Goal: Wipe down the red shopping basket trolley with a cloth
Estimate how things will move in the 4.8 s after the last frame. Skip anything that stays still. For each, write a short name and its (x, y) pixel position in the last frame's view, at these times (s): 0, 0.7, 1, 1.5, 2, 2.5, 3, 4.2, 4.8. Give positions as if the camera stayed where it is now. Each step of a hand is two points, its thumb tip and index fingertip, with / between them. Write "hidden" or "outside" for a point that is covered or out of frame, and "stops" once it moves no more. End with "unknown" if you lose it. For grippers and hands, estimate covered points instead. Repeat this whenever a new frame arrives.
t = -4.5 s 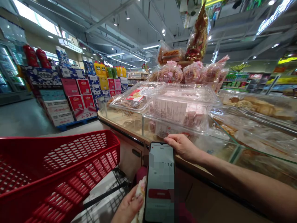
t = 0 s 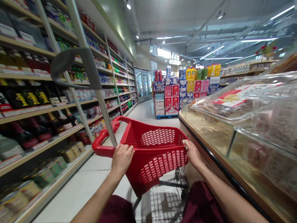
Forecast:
red shopping basket trolley: (146, 152) (150, 153) (146, 153) (146, 156) (145, 160) (146, 152) (147, 152) (148, 149) (142, 150)
pale patterned cleaning cloth: (185, 144) (142, 148) (145, 147) (106, 117) (108, 133) (129, 171) (127, 162) (151, 158) (157, 148)
left hand: (133, 150)/(133, 149) (134, 151)/(137, 148) (110, 156)/(113, 143) (109, 159)/(114, 147) (107, 159)/(114, 146) (107, 159)/(115, 144) (126, 167)/(126, 161) (133, 152)/(137, 142) (130, 159)/(133, 146)
right hand: (184, 148)/(178, 142) (149, 155)/(141, 148) (151, 153)/(142, 145) (116, 127)/(106, 119) (112, 142)/(105, 137) (127, 182)/(120, 178) (131, 164)/(128, 154) (150, 163)/(145, 160) (162, 162)/(156, 157)

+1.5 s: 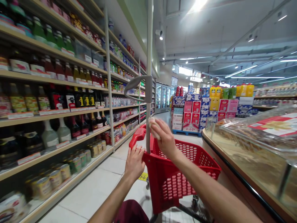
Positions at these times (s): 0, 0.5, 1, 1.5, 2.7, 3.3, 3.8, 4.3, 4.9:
red shopping basket trolley: (175, 166) (174, 169) (175, 162) (177, 162) (175, 160) (169, 160) stops
pale patterned cleaning cloth: (151, 123) (146, 136) (155, 177) (157, 167) (175, 171) (182, 162) (199, 168) (210, 177) (209, 170)
left hand: (141, 160)/(146, 150) (140, 159)/(145, 149) (139, 159)/(146, 147) (157, 171)/(154, 167) (160, 160)/(163, 151) (155, 166)/(158, 153) stops
right hand: (157, 132)/(151, 124) (148, 144)/(143, 139) (153, 188)/(147, 182) (161, 170)/(159, 159) (173, 176)/(168, 172) (187, 178)/(180, 171) (204, 183)/(195, 175) (216, 190)/(206, 179) (215, 188)/(206, 174)

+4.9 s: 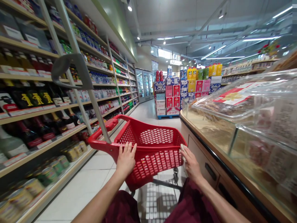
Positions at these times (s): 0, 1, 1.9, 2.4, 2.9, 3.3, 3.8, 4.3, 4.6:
pale patterned cleaning cloth: (182, 147) (178, 145) (179, 144) (174, 144) (168, 145) (170, 144) (172, 144) (180, 144) (161, 146)
left hand: (133, 157)/(136, 145) (137, 158)/(137, 145) (139, 158)/(140, 145) (139, 159)/(140, 146) (140, 161)/(140, 146) stops
right hand: (187, 162)/(180, 152) (180, 155)/(173, 148) (182, 150)/(175, 142) (179, 151)/(172, 143) (176, 153)/(167, 145) (178, 152)/(169, 145) (179, 152)/(170, 145) (182, 151)/(175, 143) (168, 154)/(158, 147)

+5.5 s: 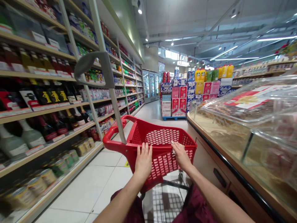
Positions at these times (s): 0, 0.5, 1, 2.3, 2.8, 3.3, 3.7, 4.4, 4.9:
red shopping basket trolley: (155, 150) (153, 151) (152, 151) (145, 143) (139, 147) (138, 147) (144, 148) (145, 147) (143, 148)
pale patterned cleaning cloth: (173, 146) (167, 145) (144, 144) (163, 119) (163, 139) (160, 137) (148, 139) (159, 132) (158, 134)
left hand: (150, 159)/(151, 147) (142, 159)/(144, 145) (129, 155)/(130, 142) (150, 145)/(151, 138) (147, 146)/(147, 137) (150, 148)/(150, 137) (142, 146)/(145, 133) (162, 138)/(163, 131) (158, 137)/(158, 131)
right hand: (179, 152)/(170, 145) (170, 149)/(162, 143) (145, 152)/(136, 144) (167, 133)/(161, 123) (166, 139)/(158, 134) (167, 142)/(157, 136) (154, 142)/(145, 135) (160, 130)/(159, 124) (161, 139)/(158, 134)

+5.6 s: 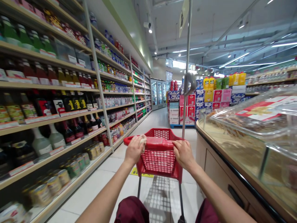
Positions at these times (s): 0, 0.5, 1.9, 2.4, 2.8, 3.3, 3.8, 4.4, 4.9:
red shopping basket trolley: (158, 152) (163, 153) stops
pale patterned cleaning cloth: (143, 141) (139, 138) (151, 141) (153, 141) (158, 142) (149, 140) (149, 141) (159, 141) (165, 141)
left hand: (145, 143)/(146, 137) (141, 138)/(143, 137) (153, 138)/(154, 136) (154, 139)/(155, 136) (159, 141)/(160, 137) (151, 139)/(153, 136) (151, 140)/(152, 137) (160, 141)/(160, 137) (166, 141)/(165, 137)
right hand: (175, 147)/(171, 143) (183, 146)/(178, 144) (185, 146)/(180, 144) (184, 145)/(178, 144) (185, 146)/(180, 144) (185, 146)/(180, 144) (187, 146)/(182, 144) stops

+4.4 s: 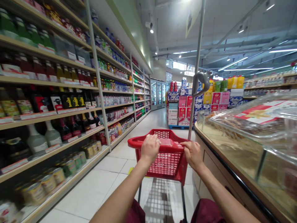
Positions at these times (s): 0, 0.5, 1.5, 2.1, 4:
pale patterned cleaning cloth: (157, 141) (164, 141) hidden (179, 144) (170, 139)
left hand: (159, 141)/(159, 137) (165, 142)/(164, 137) (152, 142)/(153, 139) (157, 145)/(155, 139) (157, 147)/(154, 139)
right hand: (186, 147)/(181, 145) (186, 147)/(181, 145) (160, 147)/(156, 139) (180, 141)/(177, 142) (173, 141)/(171, 140)

